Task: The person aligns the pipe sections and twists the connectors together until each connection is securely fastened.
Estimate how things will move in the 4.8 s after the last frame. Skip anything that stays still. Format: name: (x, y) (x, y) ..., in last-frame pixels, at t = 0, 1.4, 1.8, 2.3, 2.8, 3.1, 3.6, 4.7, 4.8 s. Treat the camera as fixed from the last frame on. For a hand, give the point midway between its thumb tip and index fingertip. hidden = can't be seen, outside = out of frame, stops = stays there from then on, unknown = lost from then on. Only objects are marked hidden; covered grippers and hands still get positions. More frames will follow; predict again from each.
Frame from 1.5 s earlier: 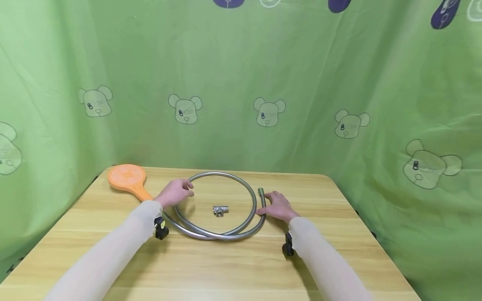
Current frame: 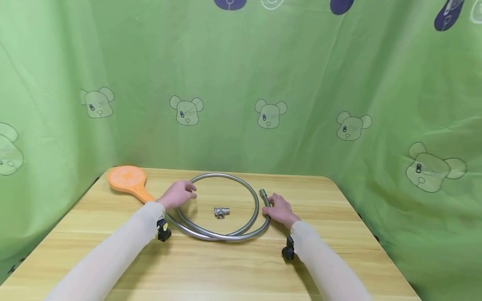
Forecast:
left hand: (209, 192) (213, 195) (220, 198) (228, 204) (231, 210) stops
right hand: (276, 206) (271, 198) (273, 195) (273, 193) (274, 189) stops

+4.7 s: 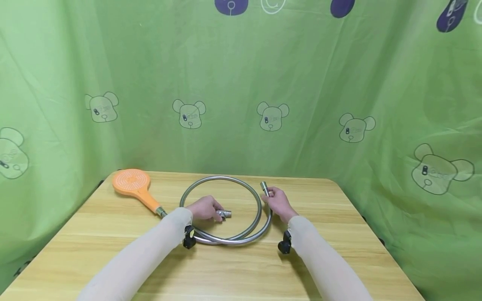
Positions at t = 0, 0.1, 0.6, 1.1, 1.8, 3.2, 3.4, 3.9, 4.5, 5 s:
small chrome valve connector: (224, 214) (224, 214) (224, 209) (223, 196) (220, 191) (214, 192) stops
left hand: (236, 216) (236, 215) (237, 210) (237, 200) (234, 192) (227, 194) stops
right hand: (275, 192) (275, 191) (274, 190) (269, 187) (256, 184) (242, 193) (241, 194) stops

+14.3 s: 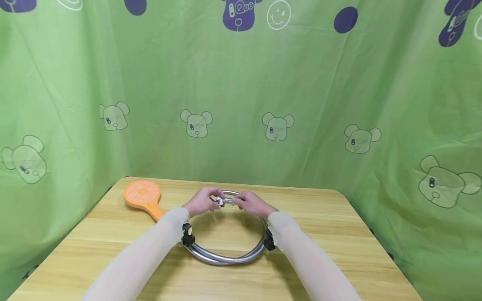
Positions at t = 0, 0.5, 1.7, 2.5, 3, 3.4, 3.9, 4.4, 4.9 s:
small chrome valve connector: (221, 201) (221, 202) (221, 201) (221, 202) (222, 202) (222, 200) (231, 193) (244, 189) (253, 193)
right hand: (245, 202) (244, 202) (243, 202) (243, 202) (242, 202) (243, 201) (252, 198) (263, 197) (271, 202)

